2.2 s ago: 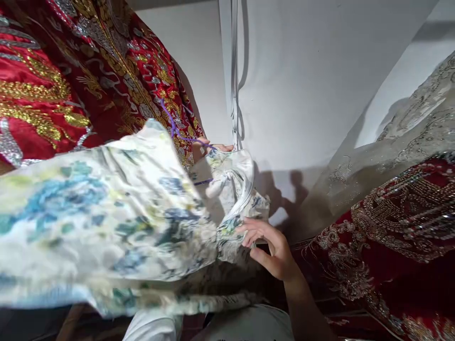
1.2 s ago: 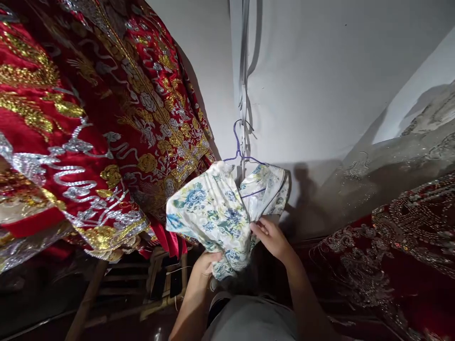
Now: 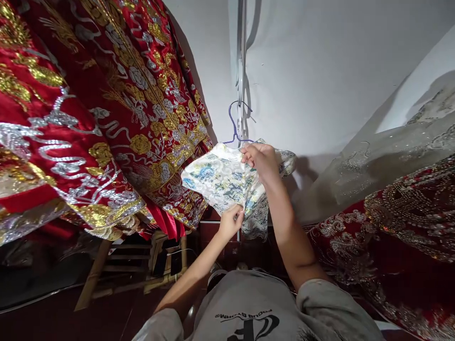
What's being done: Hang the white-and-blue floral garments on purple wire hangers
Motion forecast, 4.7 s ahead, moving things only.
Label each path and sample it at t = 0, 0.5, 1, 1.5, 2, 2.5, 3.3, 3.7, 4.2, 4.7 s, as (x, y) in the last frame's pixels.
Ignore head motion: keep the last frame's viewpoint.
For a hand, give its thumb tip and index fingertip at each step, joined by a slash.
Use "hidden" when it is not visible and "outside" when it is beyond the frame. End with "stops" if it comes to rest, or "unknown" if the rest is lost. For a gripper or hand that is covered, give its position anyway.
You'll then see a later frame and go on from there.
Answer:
white-and-blue floral dress: (238, 185) (233, 189) (233, 182) (243, 208) (234, 240) (222, 230) (219, 234) (222, 219) (239, 207) (247, 210)
purple wire hanger: (237, 144) (237, 144) (237, 144) (237, 144) (237, 144) (237, 144) (237, 144) (231, 169) (232, 160) (232, 161)
left hand: (244, 211)/(242, 218) (238, 154)/(238, 158) (168, 163)/(182, 163) (215, 193)/(218, 197) (248, 209)/(249, 207) (209, 226)/(197, 231) (191, 198)/(184, 202) (196, 167)/(203, 158) (187, 156)/(189, 152) (194, 158)/(192, 150)
right hand: (243, 144)/(242, 156) (241, 157)/(240, 167) (240, 196)/(243, 205) (244, 211)/(248, 218) (241, 210)/(242, 211) (240, 187)/(239, 169) (251, 185)/(258, 194) (244, 199)/(250, 188) (282, 177)/(287, 172) (297, 154)/(273, 153)

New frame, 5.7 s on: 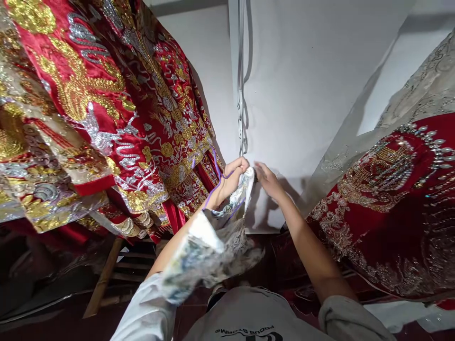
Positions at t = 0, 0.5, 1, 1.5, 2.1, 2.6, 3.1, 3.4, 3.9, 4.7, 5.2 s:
white-and-blue floral dress: (217, 242) (260, 205) (248, 205) (233, 193) (236, 195) (248, 187) (246, 190) (240, 188) (240, 189) (254, 191) (258, 222)
purple wire hanger: (223, 187) (265, 139) (243, 157) (245, 151) stops
left hand: (243, 167)/(240, 172) (195, 169)/(214, 173) (228, 207)/(225, 199) (231, 213)/(231, 208) (230, 217)/(221, 211) (250, 215)/(251, 219) (241, 163)/(243, 161) (238, 166)/(239, 168) (247, 161)/(243, 166) (224, 192)/(222, 194) (258, 193)/(256, 195)

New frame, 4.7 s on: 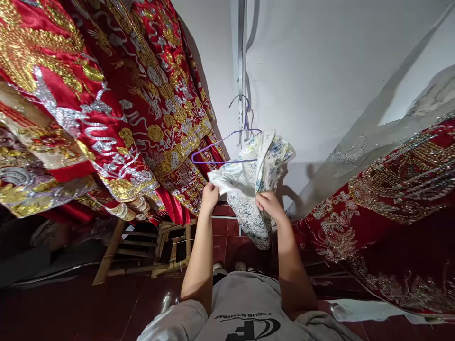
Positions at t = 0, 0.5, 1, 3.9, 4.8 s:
white-and-blue floral dress: (252, 185) (253, 218) (240, 207) (258, 176) (218, 202)
purple wire hanger: (238, 142) (238, 142) (238, 142) (270, 113) (231, 133)
left hand: (221, 183)/(219, 185) (255, 188)/(253, 190) unknown
right hand: (256, 199)/(258, 207) (255, 188)/(249, 199) (256, 163)/(253, 159) unknown

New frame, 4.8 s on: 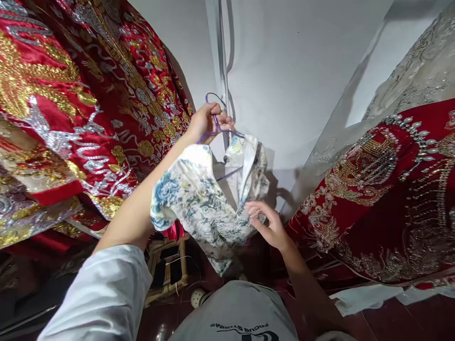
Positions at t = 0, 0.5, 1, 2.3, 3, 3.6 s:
white-and-blue floral dress: (213, 208) (227, 199) (223, 194) (226, 188) (228, 187) (224, 183)
purple wire hanger: (220, 144) (229, 153) (225, 151) stops
left hand: (213, 97)/(213, 115) (233, 117)/(231, 129) (217, 153)/(225, 146) (230, 216)/(228, 213) (228, 216)/(230, 218) (229, 217)/(230, 220)
right hand: (250, 220)/(245, 207) (246, 223)/(241, 225) (237, 196)/(235, 201) (230, 210)/(233, 219) (226, 214)/(231, 218) (231, 176)/(230, 181)

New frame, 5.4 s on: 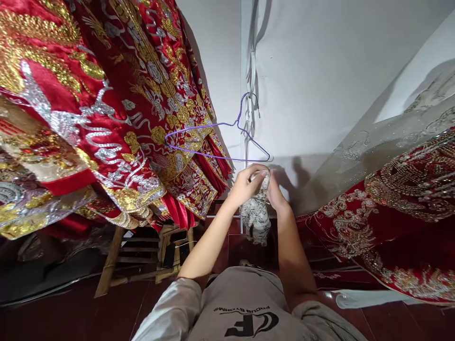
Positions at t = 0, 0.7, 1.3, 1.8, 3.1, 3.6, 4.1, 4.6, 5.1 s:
white-and-blue floral dress: (256, 210) (255, 201) (254, 186) (249, 176) (256, 184) (256, 185) (252, 190) (246, 194) (221, 239)
purple wire hanger: (229, 138) (229, 138) (229, 138) (245, 139) (243, 139) (242, 137) (242, 138) (210, 146) (255, 187)
left hand: (266, 171)/(267, 174) (236, 194)/(230, 201) (214, 183)/(209, 189) (201, 174)/(202, 162) (215, 126)/(202, 142) (219, 128)/(208, 144) (215, 141)/(215, 145) (216, 129)/(213, 145) (269, 179)/(271, 166)
right hand: (269, 169)/(254, 176) (294, 156)/(294, 144) (271, 146)/(267, 133) (276, 143)/(270, 140) (293, 168)/(296, 170) (270, 153)/(256, 160) unknown

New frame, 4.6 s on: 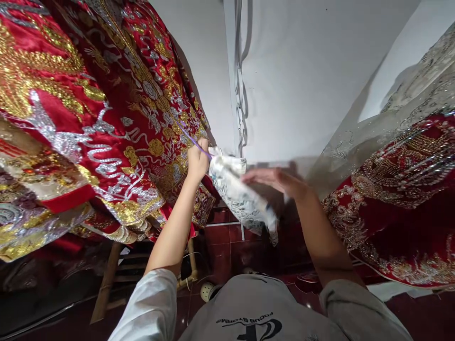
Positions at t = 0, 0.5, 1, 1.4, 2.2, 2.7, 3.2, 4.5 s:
white-and-blue floral dress: (243, 197) (222, 243) (240, 198) (243, 189) (231, 192) (243, 183) (248, 181) (258, 186)
purple wire hanger: (206, 154) (248, 187) (244, 139) (246, 145) stops
left hand: (210, 138)/(208, 153) (263, 180)/(264, 168) (201, 166)/(197, 160) (221, 200)/(220, 197) (226, 207)/(224, 203) (237, 208)/(232, 200) (250, 206)/(251, 209) (231, 193)/(230, 193)
right hand: (271, 163)/(239, 173) (268, 168)/(270, 172) unknown

